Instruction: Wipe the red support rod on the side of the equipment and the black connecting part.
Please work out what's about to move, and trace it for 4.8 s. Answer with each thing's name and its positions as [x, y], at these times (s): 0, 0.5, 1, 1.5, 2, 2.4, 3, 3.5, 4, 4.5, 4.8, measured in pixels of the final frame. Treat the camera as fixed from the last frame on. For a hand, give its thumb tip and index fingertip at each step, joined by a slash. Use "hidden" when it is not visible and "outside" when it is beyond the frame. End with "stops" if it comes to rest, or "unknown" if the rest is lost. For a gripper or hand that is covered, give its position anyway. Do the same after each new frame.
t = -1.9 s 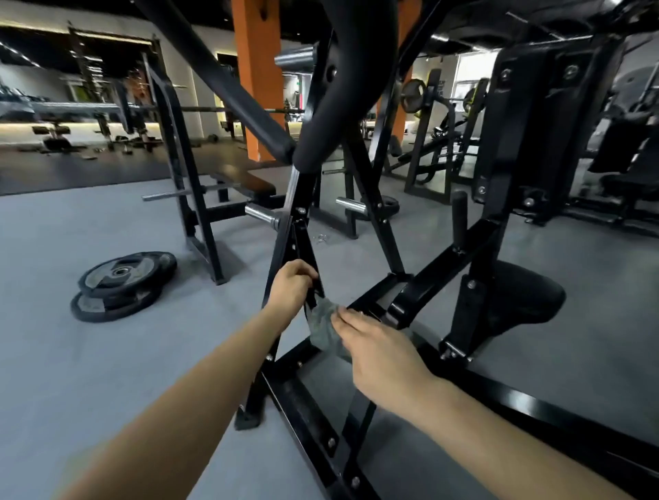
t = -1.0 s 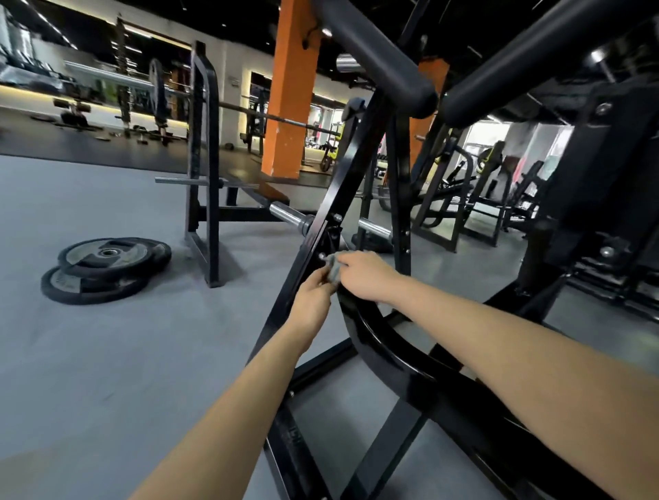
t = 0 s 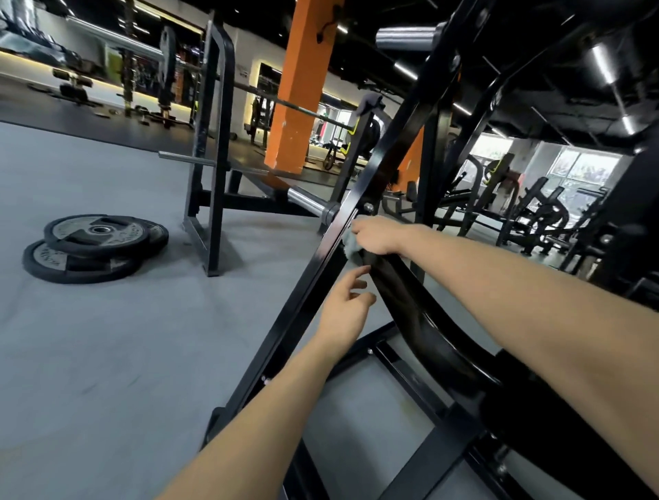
gray cleaning cloth: [352, 245] [357, 271] [362, 254] [417, 282] [638, 464] [625, 450] outside outside outside [537, 333] [555, 331]
left hand: [370, 296]/[371, 266] [352, 315]/[361, 294] [346, 321]/[363, 302] [351, 307]/[370, 287] [514, 369]/[534, 385] [568, 360]/[521, 404] outside/[610, 456] outside/[614, 457] [611, 426]/[580, 430] [525, 346]/[505, 346] [535, 313]/[531, 317]
right hand: [360, 242]/[358, 246] [374, 280]/[379, 282] [365, 293]/[375, 299] [373, 336]/[373, 286] outside/[617, 452] [531, 483]/[569, 418] outside outside outside [523, 373]/[499, 360] [534, 359]/[502, 339]

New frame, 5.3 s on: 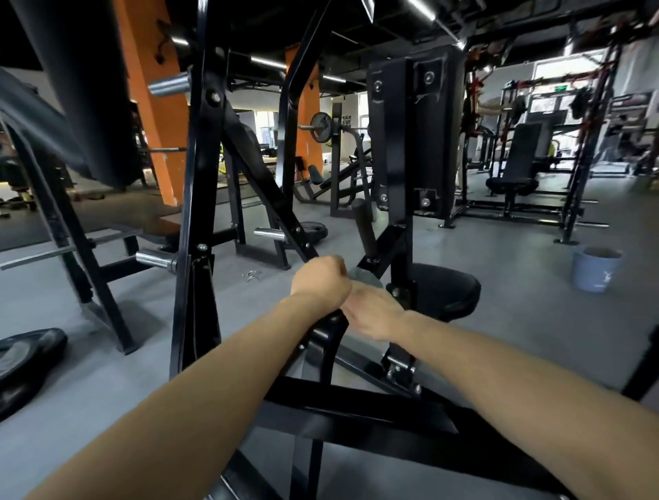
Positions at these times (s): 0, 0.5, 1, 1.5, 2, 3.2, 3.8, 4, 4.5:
gray cleaning cloth: [366, 279] [394, 241] [399, 228] [397, 230] [392, 237] [407, 180] [399, 79] [395, 138] [413, 104]
left hand: [336, 279]/[341, 278] [361, 270]/[356, 258] [366, 281]/[366, 263] [366, 283]/[368, 264] [367, 288]/[371, 264] [387, 201]/[381, 204] [391, 193]/[383, 189] stops
right hand: [351, 301]/[344, 300] [402, 247]/[403, 236] [392, 246]/[381, 236] [401, 250]/[382, 231] [392, 258]/[374, 241] [401, 205]/[399, 193] [412, 113]/[399, 82] [407, 169]/[398, 139] [413, 128]/[418, 110]

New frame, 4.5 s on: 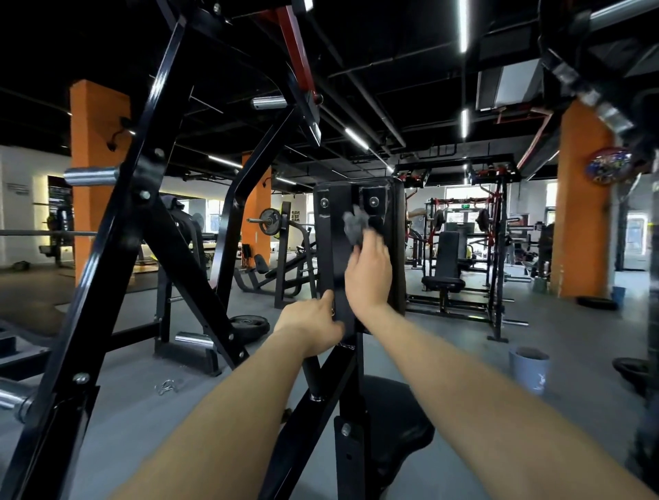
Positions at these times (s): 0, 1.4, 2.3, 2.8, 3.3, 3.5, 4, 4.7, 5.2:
gray cleaning cloth: [356, 225] [366, 364] [352, 390] outside outside outside outside [23, 444] outside
left hand: [341, 318]/[330, 307] [329, 314]/[328, 304] [318, 323]/[319, 314] [324, 376]/[323, 349] outside/[202, 493] outside outside outside outside
right hand: [357, 248]/[361, 231] [369, 377]/[365, 372] [365, 388]/[362, 386] [304, 466]/[285, 463] [222, 499]/[218, 473] outside outside [30, 451]/[48, 431] outside

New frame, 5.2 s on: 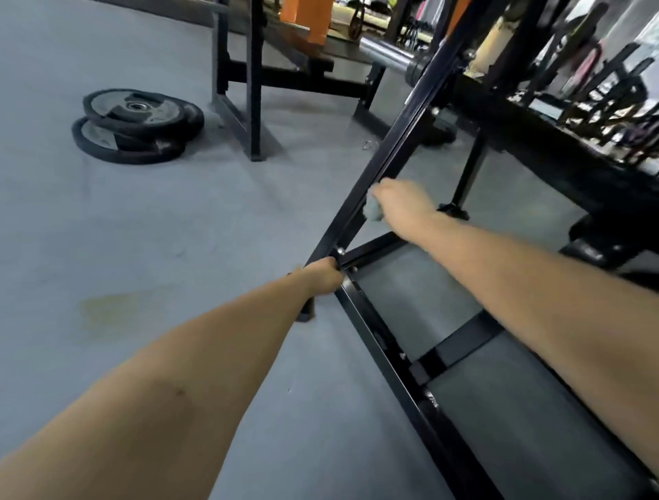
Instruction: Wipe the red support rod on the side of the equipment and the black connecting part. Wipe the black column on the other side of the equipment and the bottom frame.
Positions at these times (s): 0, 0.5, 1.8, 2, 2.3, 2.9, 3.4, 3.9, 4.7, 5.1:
gray cleaning cloth: [373, 204] [354, 309] [457, 398] [448, 404] [426, 384] [382, 290] [421, 102] [393, 132] [365, 167] [403, 113]
left hand: [337, 278]/[338, 274] [314, 324]/[321, 307] [443, 402]/[451, 384] [458, 388]/[457, 376] [448, 350]/[424, 351] [383, 272]/[376, 271] [358, 223]/[352, 192] [338, 247]/[334, 211] [337, 247]/[333, 213] [336, 257]/[330, 221]
right hand: [395, 208]/[385, 202] [378, 338]/[358, 310] [470, 390]/[467, 371] [462, 379]/[463, 374] [431, 376]/[438, 362] [378, 285]/[384, 281] [442, 98]/[448, 89] [374, 165]/[388, 137] [356, 189]/[358, 163] [387, 135]/[398, 106]

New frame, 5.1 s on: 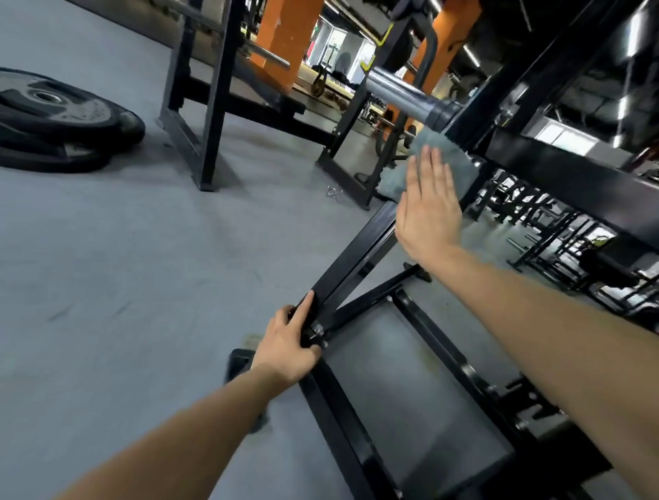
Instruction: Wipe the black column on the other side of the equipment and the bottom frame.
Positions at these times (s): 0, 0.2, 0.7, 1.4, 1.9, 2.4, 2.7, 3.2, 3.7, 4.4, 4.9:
gray cleaning cloth: [429, 165] [375, 232] [372, 236] [248, 363] [248, 372] [343, 308] [335, 311] [348, 295] [437, 179] [458, 174] [351, 292]
left hand: [316, 346]/[310, 291] [300, 355]/[299, 304] [266, 359]/[266, 342] [231, 381]/[225, 370] [221, 387]/[230, 368] [269, 356]/[282, 311] [290, 354]/[301, 306] [304, 329]/[322, 288] [320, 319]/[330, 287] [323, 327]/[341, 279] [314, 345]/[334, 303]
right hand: [406, 190]/[422, 156] [356, 256]/[365, 220] [352, 255]/[360, 221] [241, 406]/[225, 372] [224, 418]/[219, 387] [342, 325]/[350, 309] [334, 330]/[327, 320] [335, 312]/[332, 297] [425, 203]/[425, 191] [454, 188]/[448, 183] [344, 301]/[340, 292]

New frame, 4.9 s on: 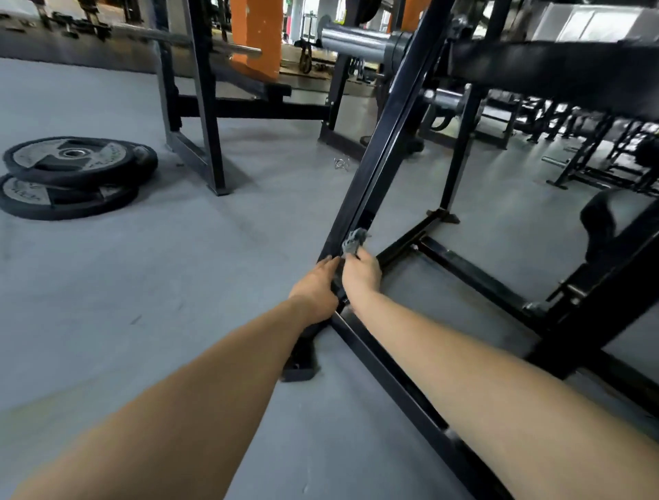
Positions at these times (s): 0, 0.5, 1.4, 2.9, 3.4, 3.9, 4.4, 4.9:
gray cleaning cloth: [353, 243] [279, 441] hidden hidden hidden hidden hidden hidden
left hand: [328, 294]/[339, 256] [292, 469]/[283, 438] unknown
right hand: [348, 252]/[343, 246] [290, 440]/[276, 449] unknown

